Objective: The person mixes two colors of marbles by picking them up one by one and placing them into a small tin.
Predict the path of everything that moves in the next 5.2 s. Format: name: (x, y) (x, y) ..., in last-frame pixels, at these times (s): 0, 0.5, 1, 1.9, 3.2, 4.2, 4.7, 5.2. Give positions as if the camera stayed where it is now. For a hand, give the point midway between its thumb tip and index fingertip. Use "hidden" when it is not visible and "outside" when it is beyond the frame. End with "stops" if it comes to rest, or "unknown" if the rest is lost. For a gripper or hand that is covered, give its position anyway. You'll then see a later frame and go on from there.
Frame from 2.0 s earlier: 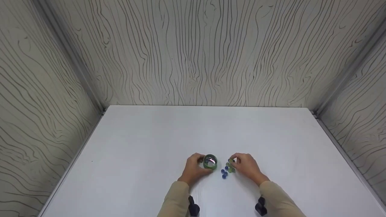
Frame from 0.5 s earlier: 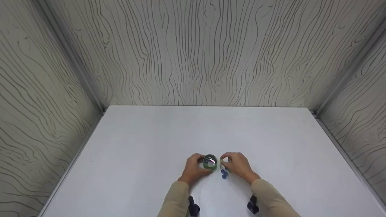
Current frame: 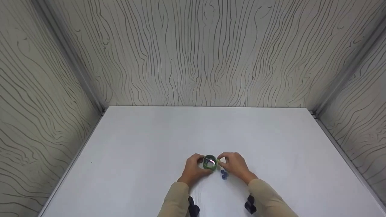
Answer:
green glass marble: (218, 161) (217, 160) (215, 161) (210, 165) stops
right hand: (223, 166) (221, 165) (219, 166) (220, 168) (231, 163) (230, 174) (227, 175) (226, 176)

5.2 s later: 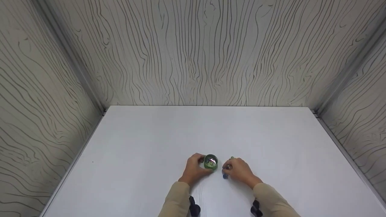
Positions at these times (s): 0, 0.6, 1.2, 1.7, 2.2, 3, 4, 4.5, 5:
blue glass marble: (223, 171) (222, 170) (222, 170) (222, 169) (222, 167) (220, 162) (217, 161) stops
right hand: (227, 176) (226, 176) (225, 176) (225, 175) (226, 173) (223, 168) (221, 167) stops

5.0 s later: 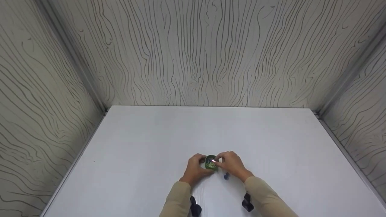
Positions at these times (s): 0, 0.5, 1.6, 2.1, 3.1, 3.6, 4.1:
right hand: (219, 167) (222, 168) (225, 169) (227, 172) (230, 177) (231, 180) (230, 182)

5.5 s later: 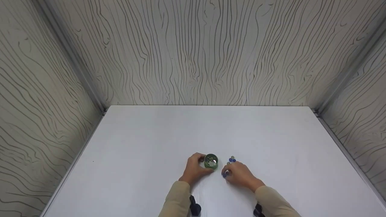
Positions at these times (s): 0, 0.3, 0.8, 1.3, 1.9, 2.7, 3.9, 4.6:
blue glass marble: (224, 175) (224, 175) (223, 175) (223, 173) (221, 169) (221, 168) (219, 164) (217, 162)
right hand: (229, 182) (229, 181) (228, 181) (228, 178) (227, 175) (227, 174) (223, 171) (221, 168)

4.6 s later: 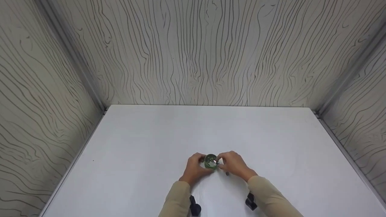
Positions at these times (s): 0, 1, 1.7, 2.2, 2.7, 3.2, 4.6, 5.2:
right hand: (222, 168) (220, 167) (220, 167) (220, 167) (222, 168) (223, 169) (228, 173) (230, 176)

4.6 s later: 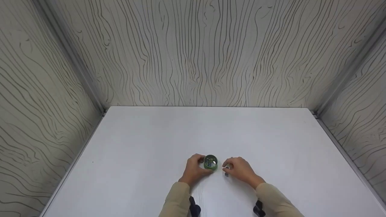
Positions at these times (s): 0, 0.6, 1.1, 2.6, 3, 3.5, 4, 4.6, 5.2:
right hand: (227, 173) (229, 177) (230, 178) (231, 180) (230, 180) (230, 180) (230, 180) (229, 177) (226, 174)

